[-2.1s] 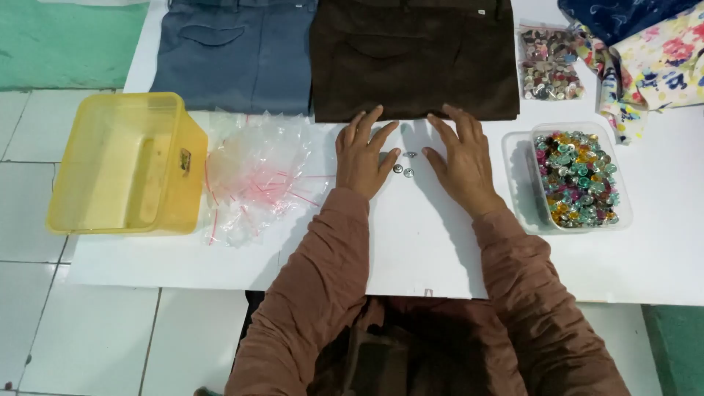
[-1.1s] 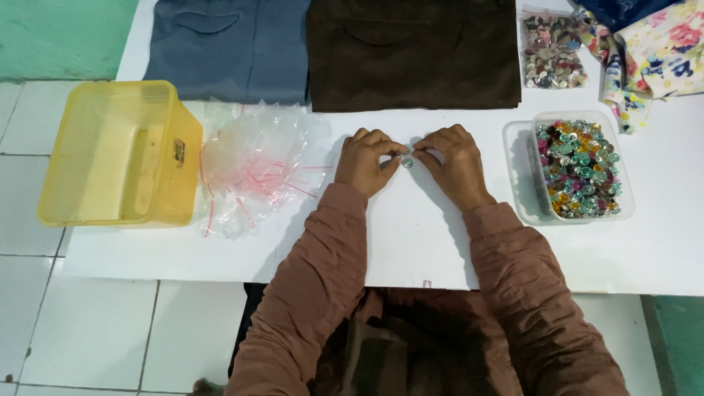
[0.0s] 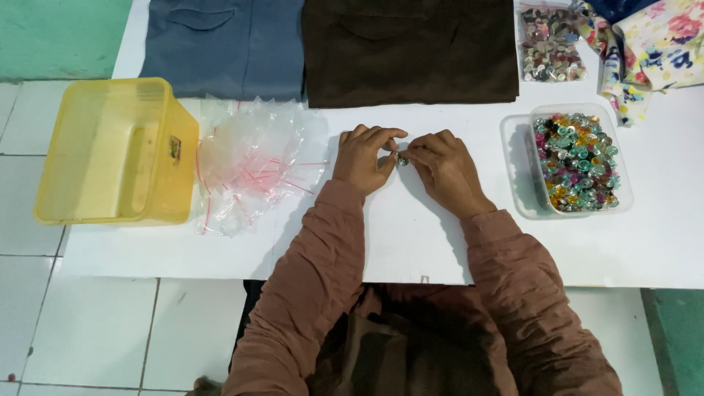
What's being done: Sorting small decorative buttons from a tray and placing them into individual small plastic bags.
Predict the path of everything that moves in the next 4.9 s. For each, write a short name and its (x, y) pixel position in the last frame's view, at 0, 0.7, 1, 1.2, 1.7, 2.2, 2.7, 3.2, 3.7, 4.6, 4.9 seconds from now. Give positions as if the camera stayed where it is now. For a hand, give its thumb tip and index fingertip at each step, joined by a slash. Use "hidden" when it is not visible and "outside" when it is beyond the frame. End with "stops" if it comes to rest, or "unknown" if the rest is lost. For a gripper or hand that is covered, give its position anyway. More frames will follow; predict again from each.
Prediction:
silver button: hidden hidden hidden hidden (569, 142) (479, 149) (395, 155) (399, 161) (405, 164) hidden hidden
silver button: hidden hidden hidden hidden (580, 146) (441, 166) (411, 160) (415, 152) (416, 152) (416, 163) (422, 166)
left hand: (393, 157)/(404, 137) (511, 152)/(526, 128) (546, 145)/(564, 128) (545, 147)/(562, 133) (555, 153)/(572, 132) (419, 128)/(438, 113) (401, 157)/(410, 148) (406, 165)/(406, 161) (404, 169)/(408, 167) (408, 173)/(412, 150) (416, 169)/(419, 145)
right hand: (414, 156)/(406, 155) (555, 154)/(559, 133) (558, 157)/(562, 139) (561, 154)/(563, 142) (588, 142)/(587, 134) (440, 160)/(436, 155) (418, 157)/(413, 155) (426, 157)/(421, 155) (425, 165)/(423, 157) (420, 168)/(414, 159) (435, 165)/(429, 152)

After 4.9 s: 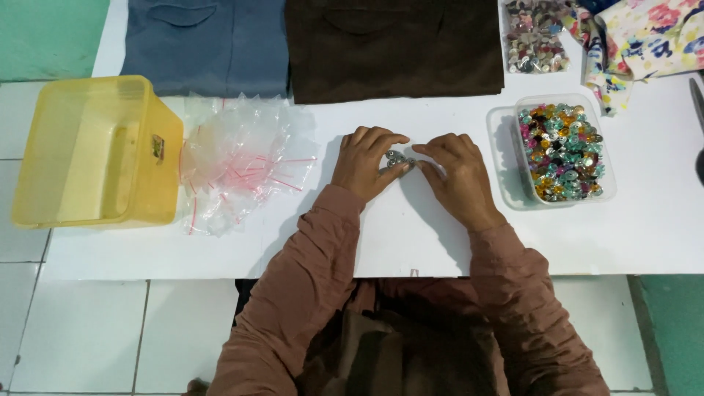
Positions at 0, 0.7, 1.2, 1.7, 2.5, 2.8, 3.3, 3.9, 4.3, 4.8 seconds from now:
silver button: hidden hidden hidden hidden (386, 139) (392, 146) (394, 148) (401, 144) (406, 141) (409, 142)
silver button: hidden hidden hidden hidden (413, 143) (416, 144) (421, 146) (424, 147) (427, 148) (422, 140)
left hand: (404, 166)/(407, 141) (530, 143)/(543, 148) (534, 136)/(545, 146) (544, 134)/(549, 146) (385, 147)/(384, 140) (391, 164)/(395, 141) (393, 167)/(397, 142) (391, 164)/(392, 139) (385, 158)/(384, 137) (392, 152)/(392, 145)
right hand: (422, 161)/(416, 148) (569, 151)/(564, 140) (567, 148)/(565, 137) (570, 142)/(578, 131) (414, 148)/(413, 137) (408, 158)/(405, 144) (423, 149)/(416, 142) (404, 161)/(398, 148) (417, 152)/(412, 137) (429, 143)/(423, 134)

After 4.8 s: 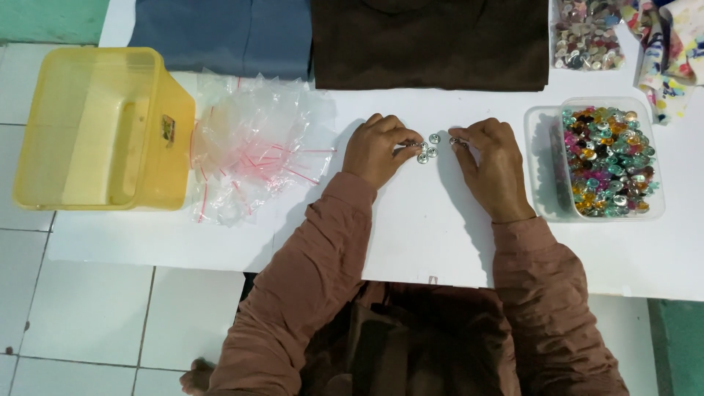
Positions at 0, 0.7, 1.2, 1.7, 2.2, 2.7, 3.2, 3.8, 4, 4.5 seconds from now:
left hand: (417, 149)/(418, 142) (423, 155)/(425, 132) (423, 154)/(427, 139) (420, 154)/(422, 141) (421, 149)/(424, 138) (428, 157)/(429, 133) stops
right hand: (459, 143)/(454, 132) (437, 154)/(436, 135) (440, 152)/(437, 140) (460, 147)/(451, 134) (455, 153)/(446, 136) (444, 154)/(441, 136) (457, 146)/(449, 133) (477, 140)/(468, 128) (463, 144)/(451, 132) (448, 149)/(441, 138)

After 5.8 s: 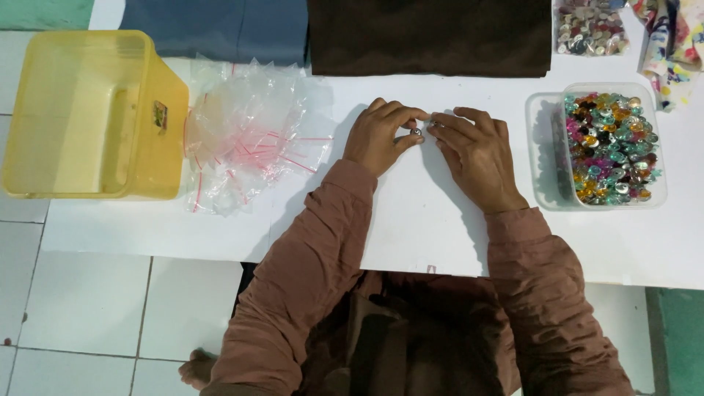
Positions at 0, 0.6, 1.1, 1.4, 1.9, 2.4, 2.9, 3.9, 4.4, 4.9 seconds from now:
small clear zip bag: hidden hidden hidden hidden (227, 111) (349, 66) (373, 75) (388, 83) (387, 102) (390, 109)
left hand: (419, 139)/(426, 118) (423, 136)/(430, 114) (346, 162)/(332, 126) (219, 158)/(163, 124) (215, 167)/(157, 134) (353, 86)/(348, 78) (363, 82)/(374, 75) (381, 91)/(382, 89) (393, 104)/(393, 101) (393, 109)/(381, 110)
right hand: (441, 140)/(432, 131) (444, 142)/(436, 125) (381, 144)/(371, 124) (243, 132)/(228, 107) (201, 108)/(209, 105) (368, 93)/(378, 93) (418, 88)/(411, 98) (405, 94)/(419, 71) (407, 99)/(394, 89) (404, 101)/(393, 102)

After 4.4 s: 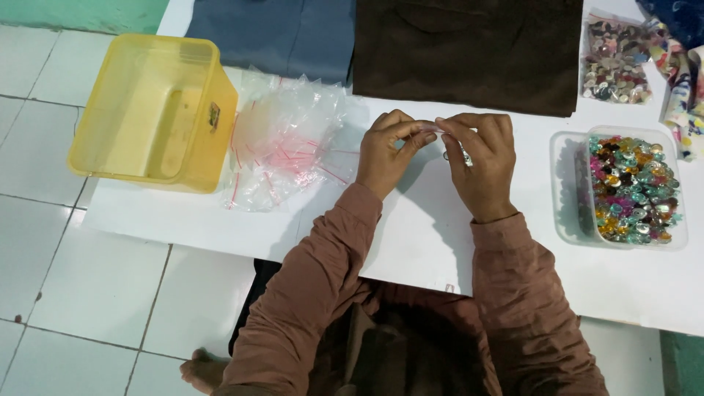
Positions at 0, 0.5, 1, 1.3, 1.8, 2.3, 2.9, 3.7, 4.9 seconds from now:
small clear zip bag: (429, 131) (432, 137) (421, 146) (423, 137) (421, 135) (419, 134) (441, 127) (448, 127) (436, 125)
left hand: (434, 133)/(434, 131) (433, 138)/(422, 138) (424, 155)/(414, 144) (432, 154)/(434, 110) (434, 150)/(432, 108) (439, 142)/(434, 108) (464, 139)/(451, 104) (471, 142)/(463, 104) (462, 138)/(447, 100)
right hand: (448, 130)/(439, 120) (445, 132)/(437, 131) (423, 151)/(426, 146) (427, 147)/(429, 151) (436, 143)/(421, 134) (436, 146)/(427, 132) (468, 162)/(456, 153) (489, 121)/(489, 112) (469, 150)/(463, 145)

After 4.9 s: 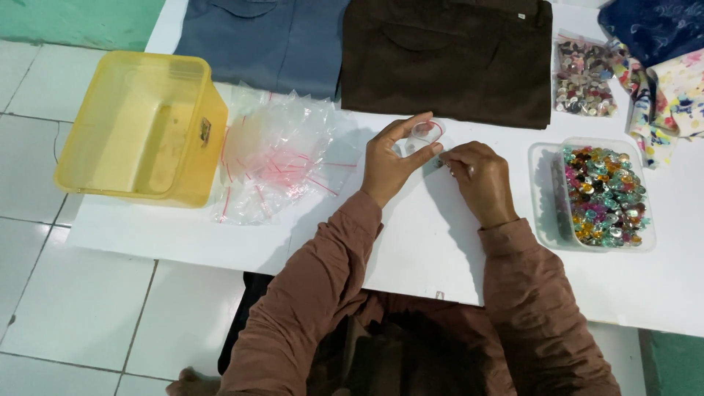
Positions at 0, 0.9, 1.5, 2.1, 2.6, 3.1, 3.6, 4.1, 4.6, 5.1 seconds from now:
small clear zip bag: (419, 137) (421, 138) (422, 140) (426, 151) (423, 140) (427, 145) (432, 149) (435, 151) (437, 151) (448, 163)
left hand: (443, 149)/(429, 114) (443, 150)/(431, 116) (445, 150)/(433, 118) (445, 158)/(439, 127) (446, 152)/(434, 118) (447, 155)/(437, 122) (452, 161)/(444, 127) (453, 164)/(447, 130) (449, 154)/(452, 129) (442, 146)/(446, 142)
right hand: (451, 160)/(445, 156) (448, 181)/(432, 165) (461, 168)/(455, 162) (444, 136)/(431, 134) (473, 148)/(464, 135) (461, 180)/(454, 179) (457, 179)/(449, 177) (483, 146)/(474, 141) (471, 139)/(473, 122) (456, 152)/(455, 150)

